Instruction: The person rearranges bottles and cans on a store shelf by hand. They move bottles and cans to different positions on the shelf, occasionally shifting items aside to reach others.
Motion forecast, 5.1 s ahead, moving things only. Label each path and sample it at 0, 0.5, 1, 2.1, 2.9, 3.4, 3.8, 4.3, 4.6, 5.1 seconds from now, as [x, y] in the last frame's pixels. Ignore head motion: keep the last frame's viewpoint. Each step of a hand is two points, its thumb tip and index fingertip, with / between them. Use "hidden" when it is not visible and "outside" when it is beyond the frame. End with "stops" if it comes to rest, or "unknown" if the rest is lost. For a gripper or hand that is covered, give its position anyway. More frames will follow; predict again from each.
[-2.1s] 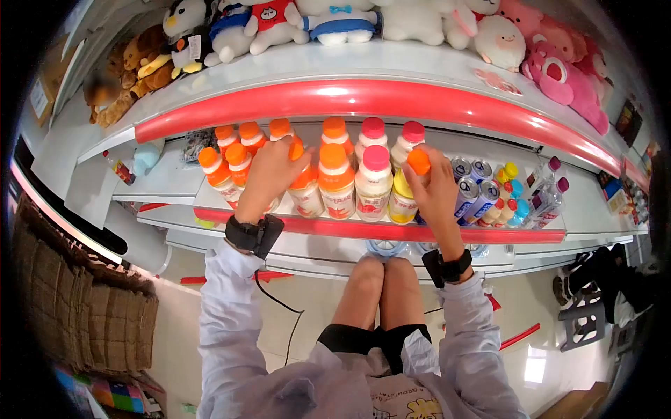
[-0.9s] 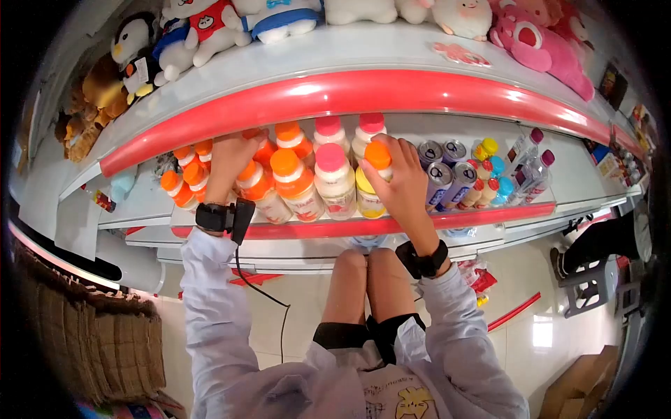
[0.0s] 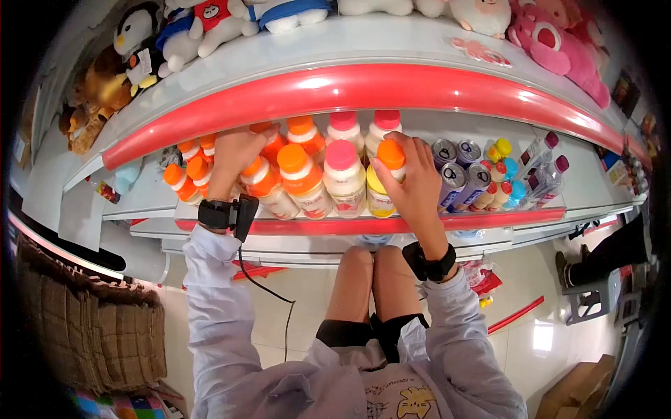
orange-capped white drink bottle: [185, 186] [185, 186] [185, 186] [185, 186] [199, 193] [210, 192] stops
orange-capped white drink bottle: [202, 175] [202, 175] [223, 196] [234, 188] stops
orange-capped white drink bottle: [191, 151] [191, 151] [191, 151] [191, 151] [191, 151] [191, 151] [204, 149] [202, 150] [203, 147] [203, 142]
orange-capped white drink bottle: [210, 146] [210, 146] [210, 146] [233, 147] stops
left hand: [276, 128]/[266, 113] [248, 137]/[244, 124] [215, 160]/[204, 148] [233, 137]/[232, 130] [188, 164]/[178, 161] [184, 151]/[177, 154] [193, 132]/[191, 133] [205, 146]/[200, 130] [209, 144]/[207, 130] [211, 140]/[211, 133]
right hand: [373, 163]/[392, 138] [375, 171]/[394, 138] [380, 186]/[394, 143] [354, 133]/[362, 111] [356, 133]/[362, 108] [359, 130]/[362, 110] [356, 133]/[360, 112] [359, 132]/[362, 114] [356, 131]/[361, 113] [373, 129]/[374, 116]

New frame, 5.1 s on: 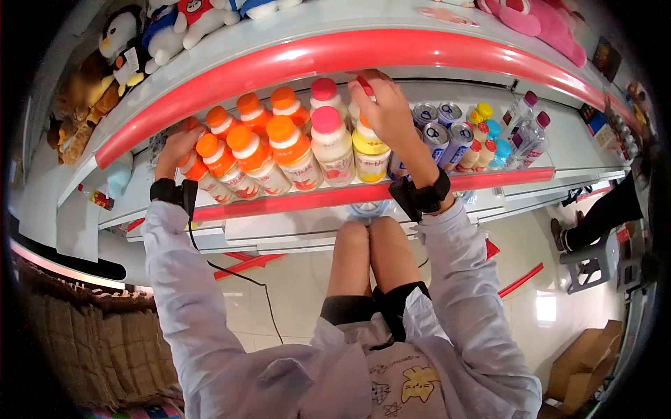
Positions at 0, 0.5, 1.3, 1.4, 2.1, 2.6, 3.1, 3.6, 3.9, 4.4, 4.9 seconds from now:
orange-capped white drink bottle: [228, 169] [228, 169] [228, 169] [228, 169] [228, 169] [228, 169] [228, 169] [228, 169] [228, 169] [231, 174] [244, 178]
left hand: [200, 127]/[200, 121] [198, 127]/[193, 124] [198, 163]/[183, 151] [198, 164]/[182, 152] [202, 131]/[199, 121] [202, 133]/[194, 116] [195, 135]/[187, 119] [195, 151]/[180, 131] [192, 145]/[180, 131] [217, 149]/[206, 132] [207, 147]/[198, 128]
right hand: [354, 93]/[353, 82] [447, 119]/[445, 101] [378, 124]/[370, 105] [381, 120]/[373, 100] [363, 119]/[365, 93] [359, 122]/[360, 93] [361, 126]/[365, 96] [366, 133]/[371, 101] [364, 137]/[368, 102] stops

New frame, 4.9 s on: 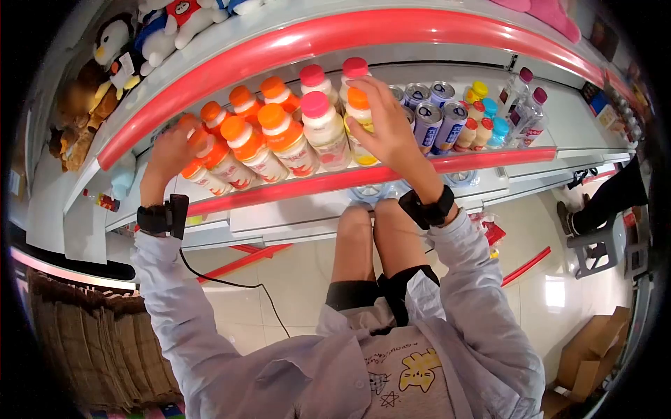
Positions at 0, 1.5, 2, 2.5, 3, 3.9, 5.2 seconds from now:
orange-capped white drink bottle: [253, 151] [253, 151] [253, 154] [283, 161] stops
orange-capped white drink bottle: [287, 142] [287, 142] [287, 142] [287, 142] [287, 142] [291, 146] [311, 140]
left hand: [204, 140]/[194, 123] [222, 112]/[216, 101] [245, 138]/[234, 121] [237, 103]/[223, 90] [246, 115]/[249, 100] [283, 133]/[275, 105] [279, 103]/[281, 83]

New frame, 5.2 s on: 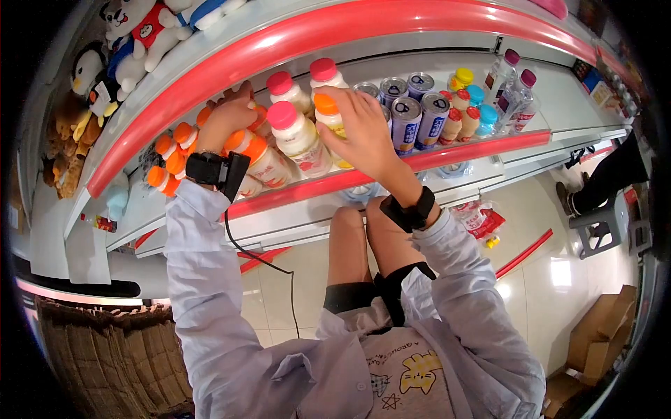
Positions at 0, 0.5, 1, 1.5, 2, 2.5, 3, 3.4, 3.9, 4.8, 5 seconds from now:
orange-capped white drink bottle: [257, 115] [256, 117] [257, 118] [248, 113] [232, 106] stops
pink-capped white drink bottle: [288, 92] [288, 92] [288, 92] [288, 92] [288, 92] [294, 100] [291, 103] [291, 107] [290, 104] [288, 101] [286, 99]
left hand: [253, 114]/[254, 93] [247, 119]/[248, 100] [251, 113]/[250, 95] [279, 112]/[277, 98] [294, 134]/[284, 101] [295, 89]/[285, 76] [288, 107]/[288, 86] [285, 103]/[286, 88] [282, 106]/[285, 89] [299, 89]/[288, 82] [289, 87]/[283, 79]
right hand: [323, 127]/[322, 91] [322, 126]/[322, 91] [323, 127]/[322, 90] [325, 126]/[319, 87] [326, 128]/[322, 87] [326, 129]/[325, 87] [326, 130]/[326, 88] [329, 131]/[327, 88] [320, 135]/[320, 93] [324, 74]/[341, 53] [309, 82]/[328, 68]

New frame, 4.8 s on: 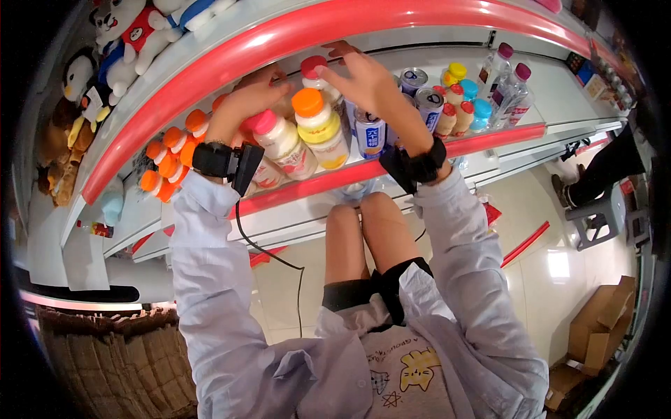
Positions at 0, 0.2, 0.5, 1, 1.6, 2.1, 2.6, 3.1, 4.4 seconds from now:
pink-capped white drink bottle: [280, 100] [277, 98] [279, 98] [279, 99] [282, 102] [259, 89] stops
pink-capped white drink bottle: [319, 78] [316, 75] [306, 78] [305, 81] [306, 78] [311, 71] stops
left hand: [290, 88]/[280, 81] [281, 86]/[274, 78] [274, 83]/[276, 76] [278, 86]/[278, 79] [278, 84]/[279, 73] [324, 80]/[326, 70] [321, 80]/[324, 70] stops
right hand: [316, 71]/[332, 50] [301, 81]/[320, 65] [292, 88]/[309, 67] [290, 94]/[307, 65] [294, 80]/[305, 65] [376, 130]/[374, 104] [360, 128]/[354, 103] [356, 93]/[358, 68] [396, 114]/[399, 96]

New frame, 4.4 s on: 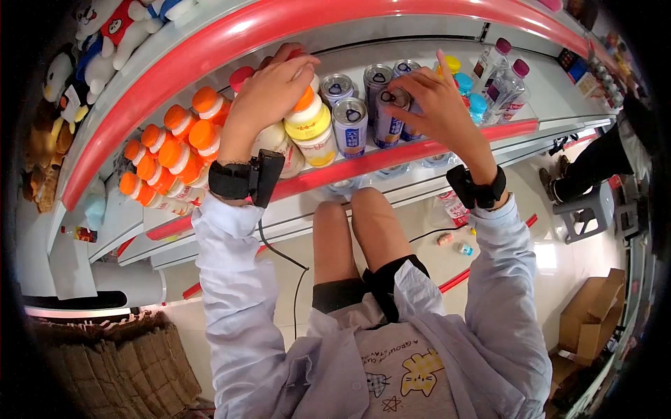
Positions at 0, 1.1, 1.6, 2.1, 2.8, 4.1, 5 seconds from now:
blue and silver can: [413, 125] [413, 125] [418, 109] [416, 112] stops
left hand: [307, 69]/[314, 60] [307, 72]/[314, 67] [303, 74]/[315, 68] [306, 71]/[315, 68] [306, 71]/[315, 67] [431, 112]/[422, 81] [431, 112]/[419, 82]
right hand: [391, 108]/[395, 89] [357, 86]/[364, 69] [409, 72]/[409, 54] [393, 77]/[396, 57] [413, 109]/[424, 87] [435, 118]/[435, 94] [434, 96]/[425, 83]

